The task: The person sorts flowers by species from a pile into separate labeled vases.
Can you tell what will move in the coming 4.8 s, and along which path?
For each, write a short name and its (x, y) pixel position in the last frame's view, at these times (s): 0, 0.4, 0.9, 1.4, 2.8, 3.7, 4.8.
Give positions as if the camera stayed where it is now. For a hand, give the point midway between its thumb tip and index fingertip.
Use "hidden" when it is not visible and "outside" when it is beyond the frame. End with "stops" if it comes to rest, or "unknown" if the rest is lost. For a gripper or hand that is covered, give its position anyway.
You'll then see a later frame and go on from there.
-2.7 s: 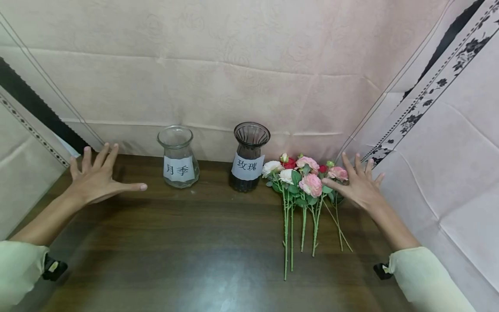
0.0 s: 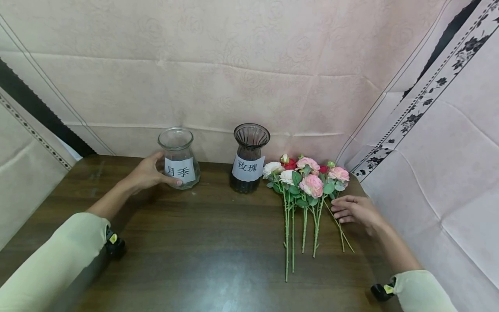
pink and yellow flower stem: (320, 194) (320, 194) (320, 193) (321, 193) (324, 186) (351, 169) (348, 149)
right hand: (330, 203) (322, 206) (318, 205) (319, 206) (313, 213) (323, 190) (309, 156)

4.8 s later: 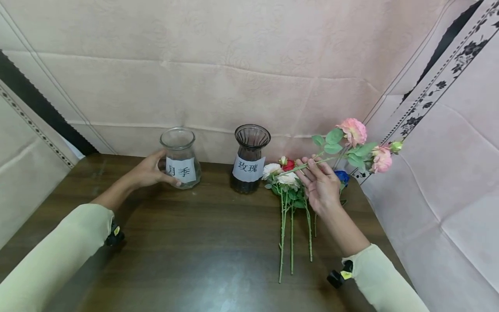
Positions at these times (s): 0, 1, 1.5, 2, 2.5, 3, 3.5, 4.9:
pink and yellow flower stem: (348, 151) (325, 141) (309, 136) (288, 126) (260, 121) (246, 117) (225, 116) (187, 130)
right hand: (309, 158) (278, 143) (261, 135) (241, 125) (220, 123) (210, 124) (193, 131) (201, 167)

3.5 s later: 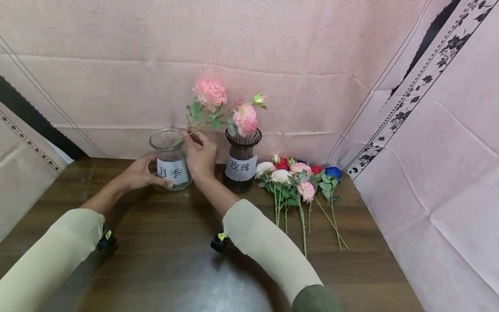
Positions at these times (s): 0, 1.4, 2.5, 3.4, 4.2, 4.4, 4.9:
pink and yellow flower stem: (216, 115) (178, 130) stops
right hand: (183, 131) (192, 168) (231, 188) (267, 195) (285, 212) (287, 216) (280, 221)

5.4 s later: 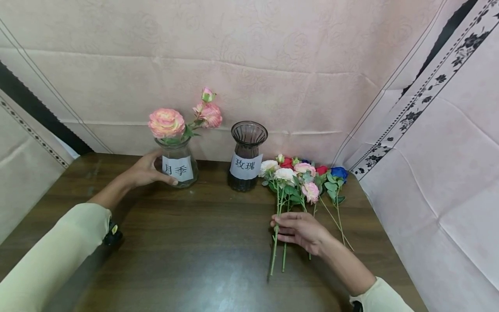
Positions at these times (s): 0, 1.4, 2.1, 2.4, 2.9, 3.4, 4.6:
cream white flower stem: (281, 188) (290, 175) (308, 161) (315, 155) (320, 141) (314, 126) (275, 107)
right hand: (272, 219) (263, 200) (270, 177) (273, 167) (272, 154) (261, 139) (225, 117)

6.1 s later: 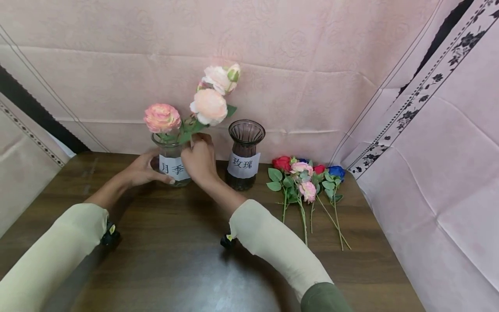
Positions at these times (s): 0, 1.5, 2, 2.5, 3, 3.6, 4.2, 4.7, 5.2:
cream white flower stem: (208, 111) (193, 123) stops
right hand: (183, 139) (225, 181) (243, 181) (266, 182) (284, 185) (302, 197) (310, 206) (305, 208) (295, 209)

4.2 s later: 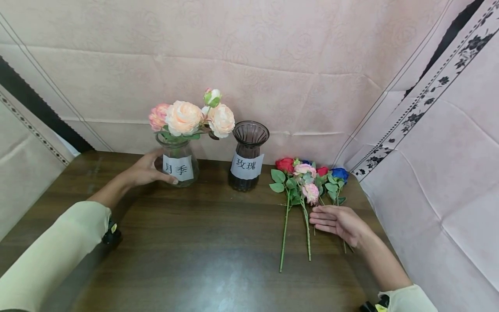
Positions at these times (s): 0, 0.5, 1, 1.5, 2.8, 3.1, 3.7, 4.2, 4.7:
pink flower stem: (305, 186) (305, 186) (304, 185) (303, 184) (312, 167) (314, 163) (310, 153) (299, 148) (291, 143)
right hand: (314, 208) (308, 210) (298, 211) (293, 211) (289, 179) (288, 172) (279, 159) (268, 153) (257, 145)

